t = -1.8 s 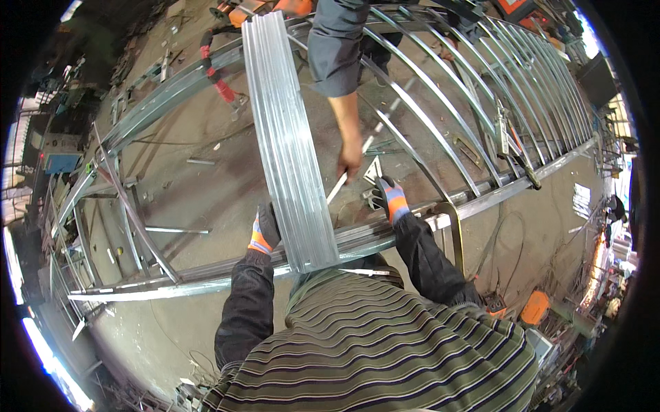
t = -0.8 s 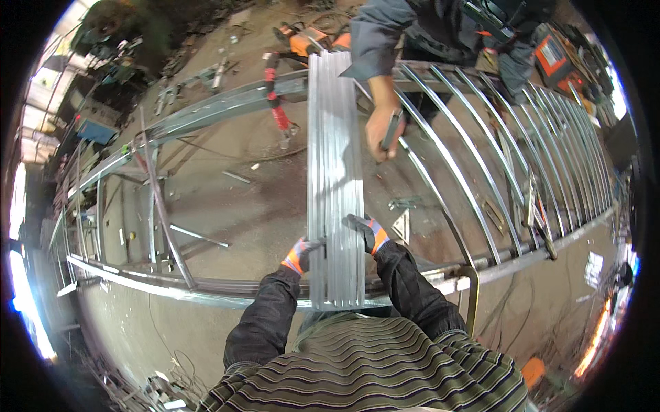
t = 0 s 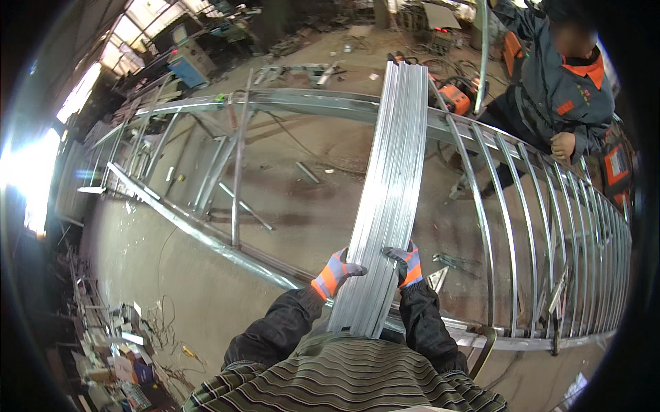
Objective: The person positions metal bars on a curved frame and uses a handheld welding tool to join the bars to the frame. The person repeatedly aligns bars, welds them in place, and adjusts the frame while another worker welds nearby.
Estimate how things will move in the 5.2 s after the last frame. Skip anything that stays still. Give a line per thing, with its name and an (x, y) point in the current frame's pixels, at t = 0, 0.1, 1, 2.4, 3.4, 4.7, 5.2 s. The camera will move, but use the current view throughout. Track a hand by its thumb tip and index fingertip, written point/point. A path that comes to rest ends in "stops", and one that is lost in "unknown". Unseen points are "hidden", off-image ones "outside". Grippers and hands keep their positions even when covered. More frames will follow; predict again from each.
bundle of metal bars: (392, 191) (374, 188) (238, 165) (235, 172) (239, 159) stops
square metal bar: hidden hidden hidden hidden (250, 223) (346, 252) (394, 219)
left hand: (361, 267)/(364, 251) (349, 264)/(352, 247) (237, 205)/(244, 197) (228, 206)/(233, 203) (234, 299)/(240, 308) (317, 349)/(321, 353) (370, 270)/(372, 279)
right hand: (387, 250)/(386, 242) (378, 243)/(375, 236) (260, 191)/(265, 188) (320, 247)/(322, 241) (393, 318)/(411, 303) (538, 316)/(553, 300) (537, 314)/(552, 299)

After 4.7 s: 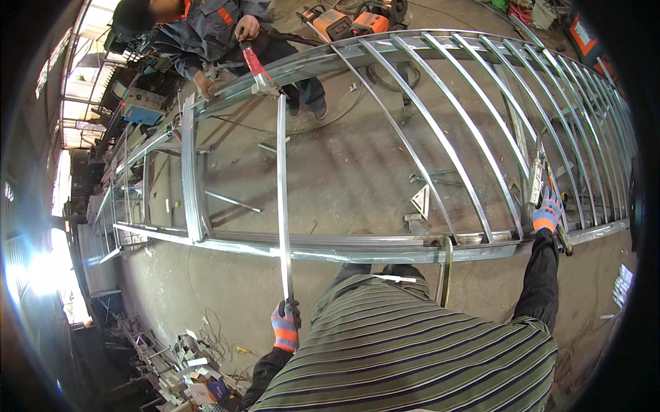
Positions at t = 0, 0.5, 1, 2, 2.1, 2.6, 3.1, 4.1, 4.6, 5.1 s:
square metal bar: (284, 206) (315, 162) (356, 180) (387, 174) (387, 173) (380, 169) (377, 168) (367, 145) (375, 144) (390, 160)
handheld welding gun: (537, 177) (537, 177) (535, 182) (531, 179) (532, 178) (533, 187) (547, 205) (539, 317) (519, 331) (449, 380)
left hand: (288, 298)/(296, 301) (308, 214)/(315, 221) (361, 188)/(359, 192) (387, 196)/(401, 202) (389, 199)/(400, 203) (390, 205)/(393, 207) (388, 207)/(389, 205) (400, 198)/(398, 194) (403, 212)/(408, 205) (392, 252)/(403, 233)
right hand: (536, 211)/(547, 188) (533, 209)/(546, 188) (540, 206)/(552, 185) (545, 211)/(555, 187) (544, 212)/(554, 188) (550, 211)/(548, 186) (553, 233)/(562, 208) (520, 324)/(539, 312) (508, 331)/(529, 318) (430, 372)/(459, 371)

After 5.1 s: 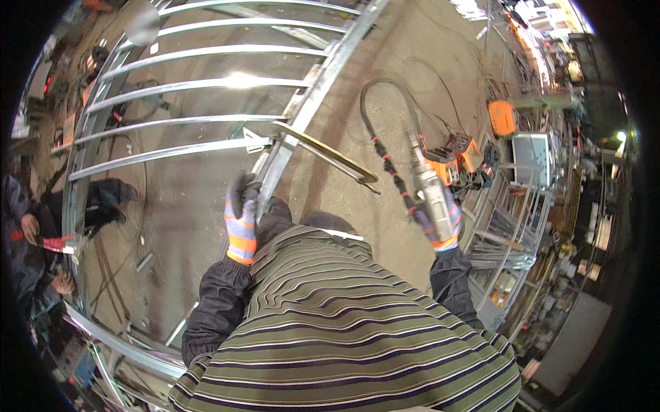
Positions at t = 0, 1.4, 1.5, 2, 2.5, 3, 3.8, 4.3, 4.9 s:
square metal bar: (165, 153) (172, 146) (172, 146) (192, 167) (201, 166) (204, 169) (210, 175) (208, 174) (216, 172)
handheld welding gun: (432, 194) (167, 320) (168, 326) (147, 356) (170, 301) (195, 289) (213, 257) (220, 251) (206, 259)
left hand: (254, 198)/(245, 177) (204, 301)/(186, 292) (201, 310)/(184, 300) (182, 342)/(165, 331) (198, 313)/(192, 303) (229, 290)/(205, 269) (230, 274)/(222, 256) (233, 266)/(228, 254) (230, 279)/(211, 256)
right hand: (417, 211)/(431, 180) (234, 135)/(229, 123) (233, 138)/(229, 126) (238, 158)/(234, 157) (241, 171)/(232, 162) (233, 174)/(228, 165) (234, 172)/(229, 170) (232, 175)/(231, 172) (233, 172)/(234, 165)

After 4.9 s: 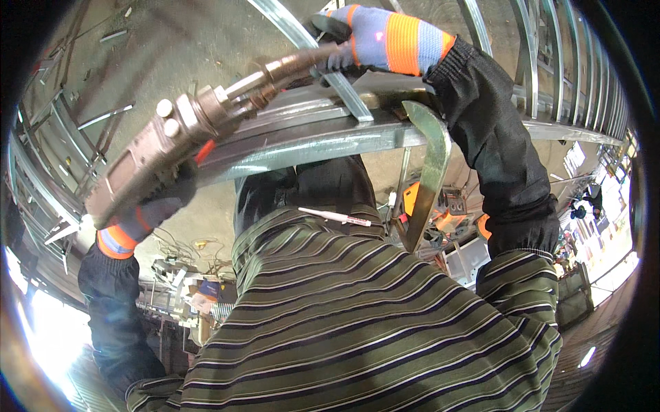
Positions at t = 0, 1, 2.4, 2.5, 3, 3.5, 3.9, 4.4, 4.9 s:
square metal bar: (297, 35) (305, 31) (287, 29) (288, 29) (294, 30) (296, 31) (303, 34) (296, 29) (281, 22)
handheld welding gun: (165, 144) (154, 140) (197, 164) (195, 164) (191, 165) (193, 162) (186, 155) (190, 161) (221, 141)
left hand: (182, 196)/(175, 147) (158, 187)/(157, 148) (199, 210)/(203, 189) (197, 211)/(200, 191) (195, 209)/(197, 192) (196, 204)/(201, 184) (185, 192)/(195, 172) (192, 200)/(199, 177) (215, 196)/(228, 158)
right hand: (320, 64)/(327, 50) (331, 54)/(333, 39) (297, 62)/(319, 61) (298, 62)/(321, 61) (290, 58)/(321, 53) (294, 56)/(320, 52) (309, 54)/(336, 60) (294, 58)/(325, 58) (294, 63)/(327, 62)

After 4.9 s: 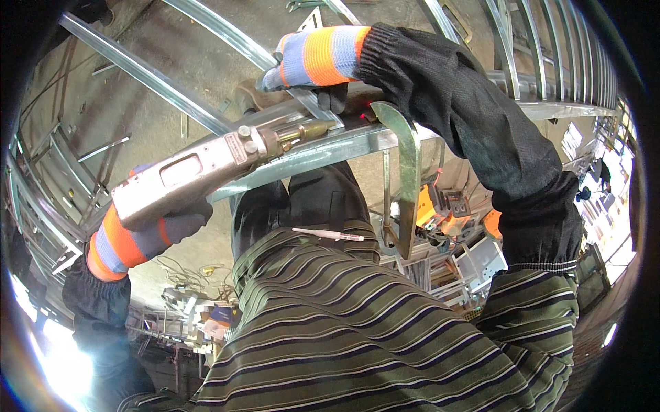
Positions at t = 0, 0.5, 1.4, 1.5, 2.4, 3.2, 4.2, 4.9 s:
square metal bar: (245, 46) (227, 41) (226, 42) (226, 42) (239, 44) (239, 45) (255, 45) (255, 45)
square metal bar: (150, 78) (150, 78) (150, 78) (150, 78) (150, 78) (150, 78) (150, 78) (172, 99)
handheld welding gun: (198, 171) (197, 156) (205, 150) (206, 150) (211, 152) (203, 155) (135, 238) (129, 244)
left hand: (198, 224)/(207, 186) (186, 219)/(193, 175) (188, 208)/(210, 157) (190, 202)/(211, 157) (186, 202)/(204, 161) (184, 205)/(199, 160) (162, 274)/(144, 230) (150, 279)/(143, 243)
right hand: (262, 86)/(297, 80) (257, 90)/(287, 82) (255, 91)/(291, 88) (254, 92)/(290, 90) (262, 95)/(290, 82) (259, 91)/(291, 90) (245, 85)/(262, 52) (231, 116)/(249, 105)

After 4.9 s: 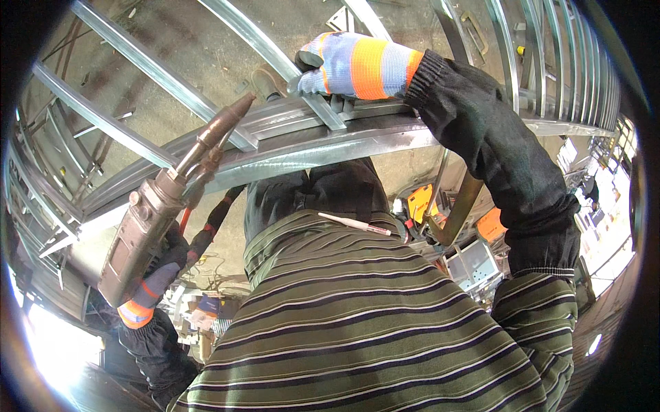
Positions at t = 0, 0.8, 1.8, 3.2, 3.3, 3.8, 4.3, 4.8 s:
square metal bar: (263, 46) (258, 48) (242, 47) (250, 47) (249, 47) (257, 47) (207, 8) (207, 8)
handheld welding gun: (146, 221) (187, 195) (197, 134) (193, 140) (193, 140) (185, 151) (114, 206) (480, 311)
left hand: (173, 264)/(162, 222) (195, 241)/(198, 192) (187, 182)/(220, 129) (180, 191)/(203, 145) (182, 193)/(207, 145) (171, 210)/(187, 161) (170, 260)/(136, 199) (369, 384)/(426, 377)
right hand: (296, 86)/(311, 80) (286, 92)/(305, 84) (269, 94)/(295, 80) (286, 88)/(304, 65) (288, 88)/(304, 64) (288, 86)/(310, 80) (353, 188)/(354, 102) (435, 301)/(439, 277)

